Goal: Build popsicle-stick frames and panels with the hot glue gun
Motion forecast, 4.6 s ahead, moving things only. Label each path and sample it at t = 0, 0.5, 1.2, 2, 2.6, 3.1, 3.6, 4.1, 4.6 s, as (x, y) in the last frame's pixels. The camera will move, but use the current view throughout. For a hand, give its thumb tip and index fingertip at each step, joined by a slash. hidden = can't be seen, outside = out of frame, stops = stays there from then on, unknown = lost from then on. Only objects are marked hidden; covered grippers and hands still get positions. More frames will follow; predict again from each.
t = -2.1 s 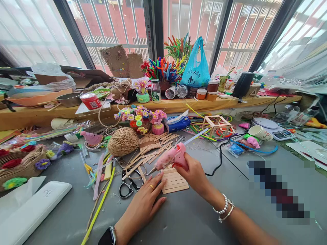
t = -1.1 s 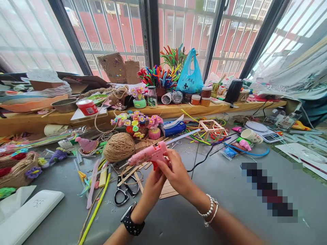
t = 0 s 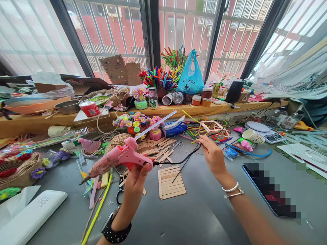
pink hot glue gun: (123, 157) (126, 156) (147, 154) (190, 153) (195, 158) (198, 156) stops
thin dark rod: (184, 165) (183, 166) (179, 171) (179, 171) (179, 171) (182, 169) (187, 164) (192, 174) (198, 185)
left hand: (148, 164)/(149, 157) (150, 165)/(149, 158) (164, 174)/(165, 167) (156, 177)/(160, 173) (161, 186)/(165, 177) (173, 183)/(174, 179) (172, 179)/(176, 177) (203, 193)/(199, 186) (181, 182)/(180, 167)
right hand: (202, 143)/(196, 140) (196, 147)/(190, 143) (198, 155)/(189, 151) (184, 160)/(183, 163) (188, 166)/(183, 158) (190, 160)/(191, 161) (191, 159)/(191, 158) (194, 158)/(195, 156) (195, 156)/(195, 157)

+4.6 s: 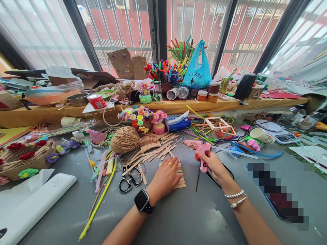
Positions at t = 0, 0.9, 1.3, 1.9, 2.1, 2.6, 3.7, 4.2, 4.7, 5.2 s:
pink hot glue gun: (201, 149) (200, 150) (191, 152) (189, 153) (188, 152) (190, 150) (195, 152) (198, 152) (197, 152) (191, 153)
left hand: (181, 175)/(181, 162) (175, 178)/(174, 162) (154, 171)/(151, 156) (158, 168)/(155, 155) (157, 169)/(155, 156) (174, 175)/(175, 161) (178, 190)/(178, 166) (163, 180)/(164, 161) (160, 178)/(161, 162) (161, 178)/(162, 162)
right hand: (196, 152)/(196, 152) (196, 151)/(195, 152) (190, 151)/(187, 155) (188, 151)/(186, 156) (187, 150)/(185, 154) (189, 150)/(187, 153) (188, 157)/(189, 153) (189, 158)/(194, 159) (188, 157)/(191, 159) (185, 160)/(187, 163)

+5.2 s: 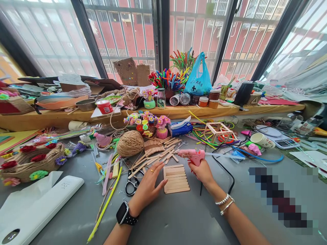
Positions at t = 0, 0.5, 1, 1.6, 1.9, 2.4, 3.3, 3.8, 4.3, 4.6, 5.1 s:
pink hot glue gun: (195, 157) (199, 159) (198, 158) (198, 158) (198, 158) (201, 157) (204, 159) stops
wooden popsicle stick: (175, 158) (175, 158) (175, 158) (175, 158) (175, 158) (175, 158) (175, 158) (175, 158) (175, 154) (187, 164) (184, 171)
left hand: (166, 180)/(166, 165) (167, 183)/(166, 165) (166, 187)/(169, 169) (168, 186)/(166, 166) stops
right hand: (189, 163)/(191, 167) (199, 168)/(192, 161) (198, 168)/(193, 163) (197, 168)/(194, 164) (197, 168)/(193, 163) (196, 161)/(198, 162) (205, 163)/(208, 162) (178, 161)/(177, 159) (183, 155)/(179, 157) (193, 167)/(190, 168) (190, 178)/(185, 179)

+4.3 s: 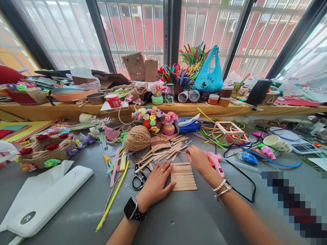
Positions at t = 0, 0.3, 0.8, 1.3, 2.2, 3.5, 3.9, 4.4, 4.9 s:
wooden popsicle stick: (182, 152) (195, 162) (191, 170) (192, 175) stops
left hand: (175, 184)/(174, 167) (174, 182)/(174, 167) (174, 182)/(174, 167) (174, 181)/(174, 166) (173, 183)/(175, 165) (173, 183)/(175, 165) (163, 165)/(163, 157) (169, 156)/(168, 156) (167, 155)/(166, 156)
right hand: (190, 153)/(186, 154) (201, 166)/(198, 167) (197, 177)/(192, 177) (192, 183)/(191, 178) (191, 186)/(188, 161) (192, 187)/(189, 162) (193, 179)/(191, 160) (198, 172)/(193, 164) (198, 171)/(194, 163)

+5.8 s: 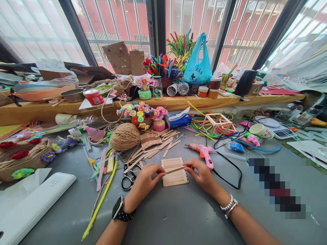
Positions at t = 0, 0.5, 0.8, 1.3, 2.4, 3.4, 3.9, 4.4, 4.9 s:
wooden popsicle stick: (174, 170) (175, 176) (175, 180) stops
left hand: (164, 173)/(165, 174) (167, 178)/(169, 175) (166, 182)/(168, 181) (165, 182)/(168, 181) (166, 183)/(168, 183) stops
right hand: (186, 168)/(183, 165) (186, 175)/(184, 173) (187, 178)/(184, 179) (187, 179)/(184, 180) (187, 182)/(184, 180) stops

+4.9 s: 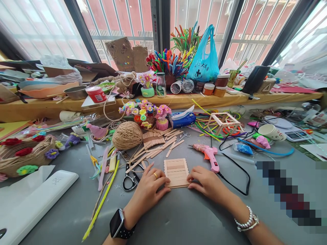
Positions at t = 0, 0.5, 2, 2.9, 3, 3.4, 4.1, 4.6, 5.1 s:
left hand: (170, 187)/(170, 183) (169, 189)/(170, 184) (169, 187)/(171, 185) (169, 187)/(171, 182) (169, 187)/(171, 182) (169, 186)/(171, 183) (158, 180)/(156, 163) (158, 194)/(161, 177) (158, 194)/(163, 181)
right hand: (190, 185)/(189, 183) (194, 177)/(192, 180) (193, 183)/(193, 183) (194, 182)/(193, 182) (194, 182)/(192, 182) (193, 181)/(193, 183) (196, 171)/(191, 166) (192, 197)/(185, 181) (190, 206)/(183, 181)

